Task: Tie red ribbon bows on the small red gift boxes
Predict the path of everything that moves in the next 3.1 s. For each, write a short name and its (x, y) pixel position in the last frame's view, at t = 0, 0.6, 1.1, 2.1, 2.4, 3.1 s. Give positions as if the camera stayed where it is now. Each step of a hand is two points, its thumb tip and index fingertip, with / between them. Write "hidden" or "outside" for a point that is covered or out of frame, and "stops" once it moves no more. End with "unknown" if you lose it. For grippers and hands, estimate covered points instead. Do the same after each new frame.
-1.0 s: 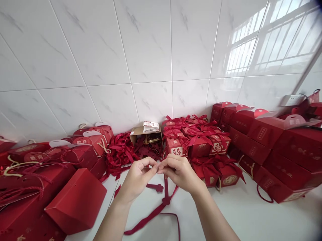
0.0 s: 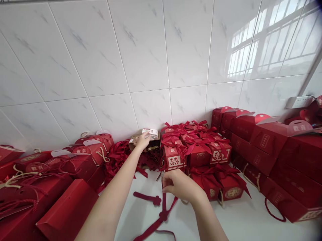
plain red gift box: (68, 213) (68, 213) (68, 225) (153, 201) (159, 201) (157, 209)
white printed wedding card: (150, 133) (143, 157) (140, 198) (160, 190) (153, 194) (152, 199)
left hand: (150, 132)/(148, 131) (139, 172)/(135, 153) (66, 226)/(17, 230) (135, 182)/(139, 182) (141, 178)/(136, 179) (144, 180)/(142, 182)
right hand: (166, 190)/(166, 191) (163, 180)/(161, 169) (148, 206)/(146, 199) (172, 174)/(174, 169) (160, 177)/(165, 175) (157, 179)/(165, 175)

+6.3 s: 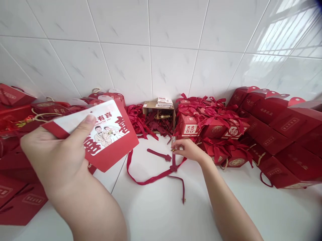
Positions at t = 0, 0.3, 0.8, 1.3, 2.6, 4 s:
plain red gift box: (101, 136) (112, 139) (167, 152) (158, 146) (183, 149) (199, 147)
white printed wedding card: (98, 127) (113, 129) (170, 145) (164, 135) (180, 142) (199, 144)
tan handle strap: hidden hidden (186, 163) (184, 154) (194, 153) (173, 135)
left hand: (97, 118)/(84, 112) (111, 120)/(105, 118) (170, 136)/(169, 141) (164, 128)/(161, 132) (185, 139)/(188, 139) (156, 134)/(155, 131)
right hand: (175, 153)/(172, 150) (186, 161)/(183, 163) (205, 158)/(208, 157) (195, 131)/(189, 125) (193, 139)/(192, 137) (198, 139)/(211, 139)

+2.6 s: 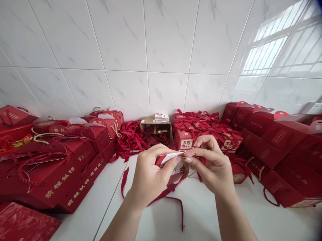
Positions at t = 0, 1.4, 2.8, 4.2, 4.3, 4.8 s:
plain red gift box: (176, 167) (194, 166) (193, 177) (193, 174) (193, 176) (187, 164)
white printed wedding card: (174, 161) (193, 162) (188, 172) stops
tan handle strap: (187, 171) (164, 154) (162, 185) (165, 182) (166, 182) (170, 193)
left hand: (179, 157)/(181, 157) (149, 154)/(149, 151) (174, 174)/(179, 168) (179, 172)/(180, 175) (180, 172)/(181, 176) (179, 187)/(188, 184)
right hand: (186, 157)/(184, 155) (190, 157)/(202, 157) (182, 183)/(193, 181) (184, 182)/(196, 178) (185, 182)/(196, 178) (189, 184)/(197, 183)

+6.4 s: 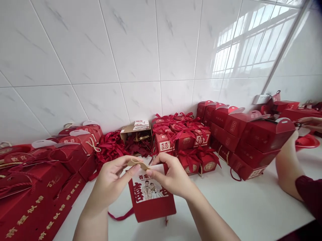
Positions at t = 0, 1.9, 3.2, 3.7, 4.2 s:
plain red gift box: (152, 195) (221, 150) stops
white printed wedding card: (149, 185) (219, 144) stops
tan handle strap: (139, 164) (223, 135) stops
long red ribbon: (121, 218) (121, 218) outside outside outside
left hand: (141, 167)/(143, 163) (160, 237)/(163, 224) outside outside outside
right hand: (147, 173)/(154, 173) (229, 164)/(226, 157) unknown

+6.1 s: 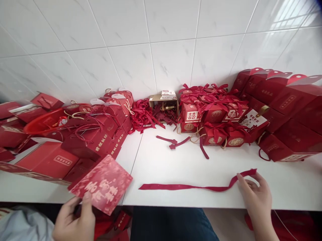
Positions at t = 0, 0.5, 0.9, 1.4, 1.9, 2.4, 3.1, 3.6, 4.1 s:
long red ribbon: (196, 187) (191, 183) stops
floral red gift box: (102, 184) (169, 172) (171, 174) (154, 155) stops
dark red handle strap: (180, 143) (180, 143) (180, 143) (180, 142) (180, 154) (180, 177) (189, 198) (175, 199) (176, 197)
left hand: (93, 192)/(84, 195) (156, 175)/(156, 174) (164, 174)/(159, 160) (149, 151)/(149, 150) (169, 166)/(167, 162) (177, 182)/(179, 181) (179, 204)/(186, 204) (171, 195)/(173, 195) (161, 182)/(161, 178)
right hand: (237, 174)/(251, 172) (188, 167)/(194, 144) (179, 165)/(179, 165) (172, 150)/(168, 147) (182, 148)/(177, 149) (185, 179)/(180, 174) (191, 214)/(178, 220) (187, 200)/(172, 211) (185, 195)/(172, 202)

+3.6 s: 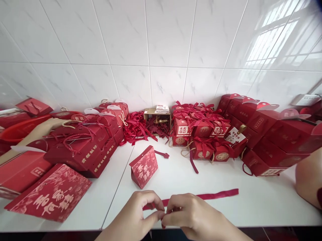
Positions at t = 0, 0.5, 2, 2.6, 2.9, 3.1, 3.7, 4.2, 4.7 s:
floral red gift box: (144, 167) (144, 167) (170, 201) (180, 191) (181, 191) (182, 196) (174, 213) (185, 200) (186, 200)
dark red handle strap: (164, 218) (165, 216) (168, 205) (168, 196) (172, 199) (170, 200) (155, 230) (165, 216) (172, 235)
left hand: (160, 213)/(162, 213) (150, 198)/(151, 193) (172, 224)/(170, 194) (157, 200)/(157, 200) (161, 208)/(158, 199) (159, 204)/(161, 206) (153, 205)/(157, 206) (171, 211)/(176, 207) (172, 227)/(180, 222)
right hand: (176, 218)/(160, 231) (175, 213)/(160, 221) (175, 192)/(179, 186) (185, 194)/(193, 194) (186, 194)/(196, 194) (186, 197)/(197, 197) (173, 232)/(179, 233) (180, 218)/(184, 221) (185, 222)/(190, 227)

